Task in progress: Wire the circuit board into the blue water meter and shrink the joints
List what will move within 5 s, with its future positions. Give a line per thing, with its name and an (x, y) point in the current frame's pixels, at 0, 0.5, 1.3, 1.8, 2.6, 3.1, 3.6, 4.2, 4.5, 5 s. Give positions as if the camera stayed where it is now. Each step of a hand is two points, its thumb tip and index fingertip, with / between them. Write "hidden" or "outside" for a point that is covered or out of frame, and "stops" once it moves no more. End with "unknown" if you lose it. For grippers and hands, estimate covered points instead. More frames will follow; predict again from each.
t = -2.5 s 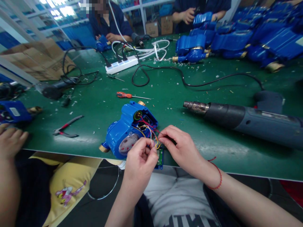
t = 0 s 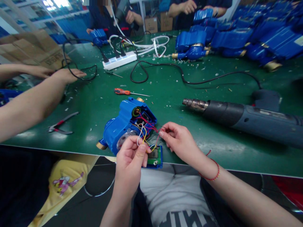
bundle of colored wires: (146, 131) (148, 131) (151, 129) stops
left hand: (145, 142)/(143, 146) (154, 149)/(157, 149) (152, 139)/(153, 143) (156, 140)/(154, 139) (158, 142)/(153, 138) stops
right hand: (160, 133)/(161, 136) (158, 139)/(159, 141) (160, 143)/(160, 146) (162, 137)/(162, 142) (161, 140)/(161, 144) (169, 136)/(166, 141) (169, 143)/(168, 146) (161, 140)/(158, 143) (162, 141)/(162, 145) (163, 141)/(163, 146)

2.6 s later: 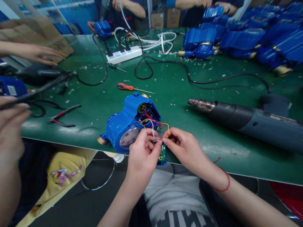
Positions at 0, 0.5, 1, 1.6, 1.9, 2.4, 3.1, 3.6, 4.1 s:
right hand: (164, 139)/(164, 143) (173, 135)/(170, 141) (173, 143)/(172, 145) (164, 139)/(162, 142) (165, 140)/(165, 144) (166, 139)/(166, 145) (169, 140)/(167, 145) (176, 135)/(173, 139) (164, 138)/(164, 142)

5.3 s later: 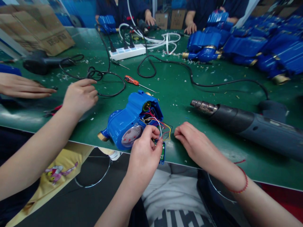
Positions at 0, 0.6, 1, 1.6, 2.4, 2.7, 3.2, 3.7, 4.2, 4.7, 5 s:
left hand: (159, 140)/(159, 137) (160, 140)/(160, 137) (161, 141)/(164, 140) (161, 138)/(160, 136) (158, 133)/(159, 138) (159, 133)/(159, 137) (157, 131)/(158, 137) (155, 132)/(157, 134) (161, 141)/(158, 133) (165, 140)/(159, 136) (165, 142)/(163, 140)
right hand: (177, 137)/(176, 141) (167, 138)/(166, 140) (167, 138)/(166, 141) (168, 129)/(168, 134) (164, 124)/(166, 121) (161, 137)/(164, 142) (165, 136)/(167, 141) (159, 141)/(158, 139) (161, 126)/(163, 129) (164, 138)/(163, 134) (165, 134)/(167, 137)

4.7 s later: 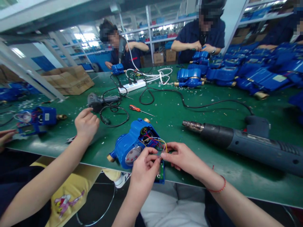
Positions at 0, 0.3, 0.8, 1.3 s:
left hand: (161, 158)/(157, 155) (162, 160)/(160, 159) stops
right hand: (160, 156)/(161, 153) (160, 152)/(163, 155) (161, 152)/(161, 150) (162, 150)/(164, 152)

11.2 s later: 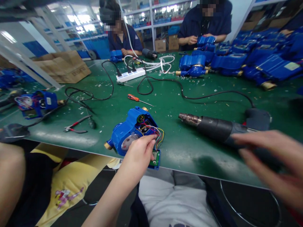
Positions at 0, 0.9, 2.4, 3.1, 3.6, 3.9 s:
left hand: (154, 140)/(158, 137) (153, 148)/(157, 145) (153, 150)/(156, 149) stops
right hand: (238, 148)/(231, 136) (159, 147)/(157, 148) (170, 142)/(168, 146) (170, 141)/(172, 149) (172, 136)/(173, 140) (165, 144)/(163, 143)

